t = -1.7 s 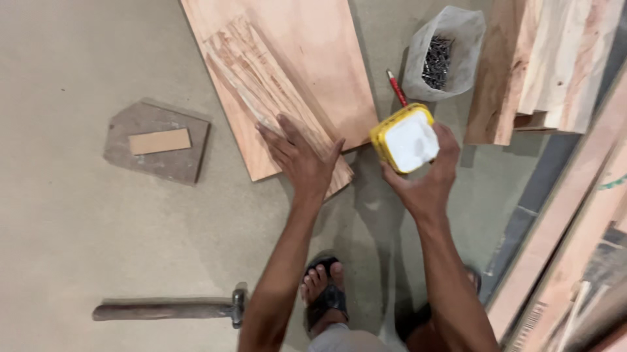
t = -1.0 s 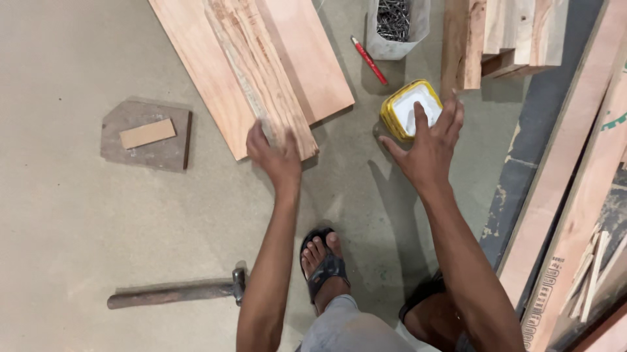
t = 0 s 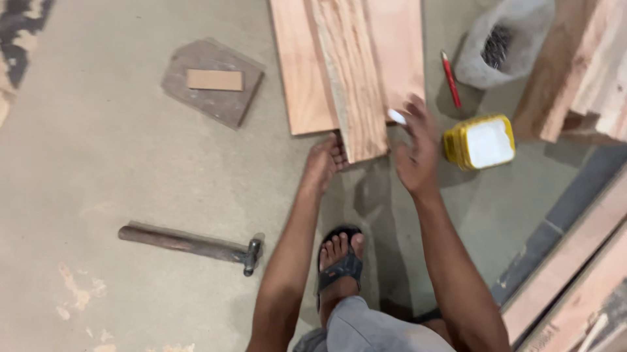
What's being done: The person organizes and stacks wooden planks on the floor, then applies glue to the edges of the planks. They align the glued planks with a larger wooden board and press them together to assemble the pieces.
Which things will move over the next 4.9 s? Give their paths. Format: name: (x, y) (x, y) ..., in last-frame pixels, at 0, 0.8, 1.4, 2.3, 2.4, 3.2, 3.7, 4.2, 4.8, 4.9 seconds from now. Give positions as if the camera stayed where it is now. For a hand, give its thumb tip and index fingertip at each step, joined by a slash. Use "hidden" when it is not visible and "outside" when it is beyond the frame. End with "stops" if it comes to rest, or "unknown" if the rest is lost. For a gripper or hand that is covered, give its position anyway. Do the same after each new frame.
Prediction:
left hand: (332, 135)/(347, 141) (337, 143)/(349, 142) (336, 144)/(347, 141) (325, 135)/(348, 139) (325, 135)/(347, 139) (316, 131)/(337, 141) (322, 133)/(338, 140) stops
right hand: (404, 144)/(401, 116) (341, 54)/(323, 22) (348, 113)/(336, 78) (369, 187)/(364, 160) (380, 182)/(385, 157) (479, 185)/(487, 166) (378, 74)/(378, 35) (370, 49)/(360, 13) (372, 129)/(367, 92) (372, 143)/(367, 105)

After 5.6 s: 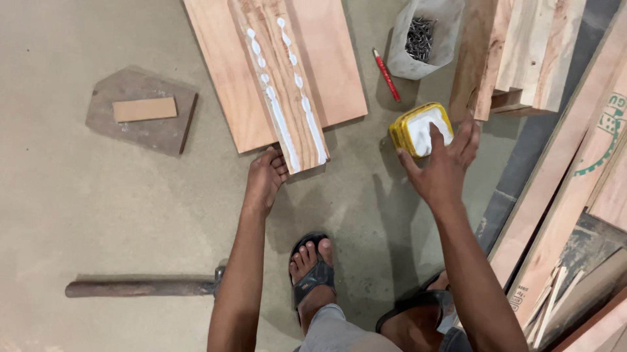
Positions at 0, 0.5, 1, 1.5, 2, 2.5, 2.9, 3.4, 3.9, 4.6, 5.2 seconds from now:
narrow wooden plank: (281, 78) (280, 78) (285, 73) (285, 72) (285, 72) (281, 76) (247, 91) (231, 87) (233, 88) (226, 88) (236, 86)
left hand: (271, 149)/(287, 152) (274, 146)/(289, 151) (273, 147)/(291, 150) (274, 146)/(291, 149) (273, 144)/(291, 147) (266, 147)/(284, 148) (213, 188)/(232, 173) (211, 175)/(217, 154) (212, 180)/(218, 171) (206, 179)/(213, 160) (218, 180)/(227, 162)
right hand: (400, 152)/(431, 123) (428, 178)/(437, 147) (314, 114)/(308, 72) (279, 89)/(272, 48) (304, 175)/(299, 131) (320, 182)/(310, 148) (293, 98)/(290, 39) (323, 115)/(276, 94) (300, 60)/(270, 39) (290, 77)/(284, 49) (309, 112)/(279, 89)

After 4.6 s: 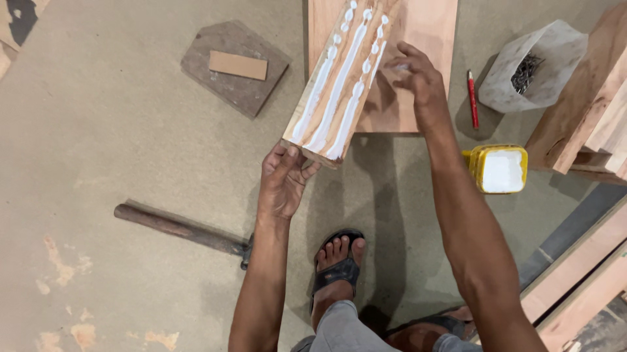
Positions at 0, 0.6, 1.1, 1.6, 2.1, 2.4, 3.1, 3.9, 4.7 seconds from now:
narrow wooden plank: (343, 68) (352, 70) (359, 69) (351, 56) (358, 67) (356, 68) (363, 71) (364, 93) (381, 92)
left hand: (294, 148)/(302, 132) (303, 152)/(312, 137) (321, 159)/(329, 145) (308, 145)/(313, 126) (314, 156)/(321, 136) (314, 159)/(322, 140) (321, 161)/(327, 147) (342, 172)/(358, 177) (276, 51)/(205, 69)
right hand: (401, 76)/(398, 47) (396, 114)/(381, 84) (374, 101)/(391, 61) (397, 116)/(409, 66) (381, 165)/(376, 122) (392, 111)/(409, 50) (386, 80)/(401, 31) (465, 171)/(534, 139) (390, 155)/(443, 123)

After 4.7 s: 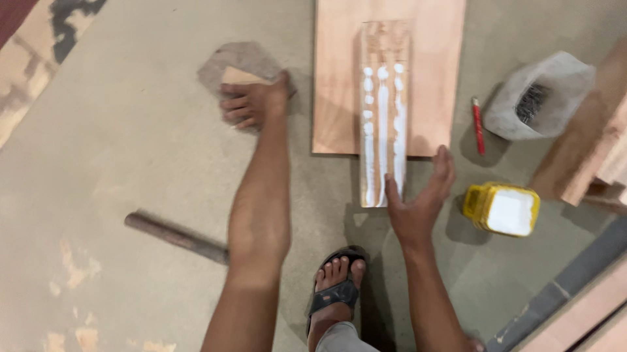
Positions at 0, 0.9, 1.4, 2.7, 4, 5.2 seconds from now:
narrow wooden plank: (384, 113) (382, 115) (382, 115) (377, 137) (357, 183) (355, 159)
large plywood board: (389, 44) (389, 44) (389, 44) (389, 44) (393, 65) (383, 73)
brown board with tan strip: (245, 83) (544, 232) (530, 227) (568, 250) stops
left hand: (285, 74)/(218, 90) (483, 251)/(553, 200) (492, 203)/(481, 181) (332, 70)/(323, 48) (308, 145)/(299, 120) (299, 171)/(291, 116)
right hand: (389, 175)/(440, 146) (591, 281)/outside (543, 215)/(536, 211) (387, 220)/(431, 179) (462, 107)/(470, 95) (452, 101)/(446, 112)

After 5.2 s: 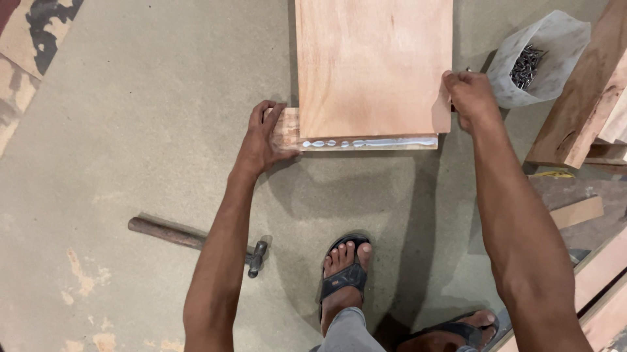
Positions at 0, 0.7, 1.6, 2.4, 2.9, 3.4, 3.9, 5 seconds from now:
narrow wooden plank: (353, 143) (287, 122) (285, 118) (277, 113) (274, 112) (270, 110) stops
large plywood board: (374, 51) (373, 53) (371, 53) (376, 51) (373, 59) (369, 66) stops
left hand: (298, 160)/(285, 104) (303, 152)/(287, 96) (299, 149)/(285, 93) (308, 142)/(311, 107) (306, 140)/(309, 108) (305, 140)/(305, 106) stops
right hand: (447, 74)/(442, 86) (442, 73)/(440, 83) (442, 76)/(440, 89) (438, 140)/(445, 118) (437, 139)/(444, 118) (425, 141)/(437, 126) (426, 138)/(433, 125) (430, 139)/(436, 128)

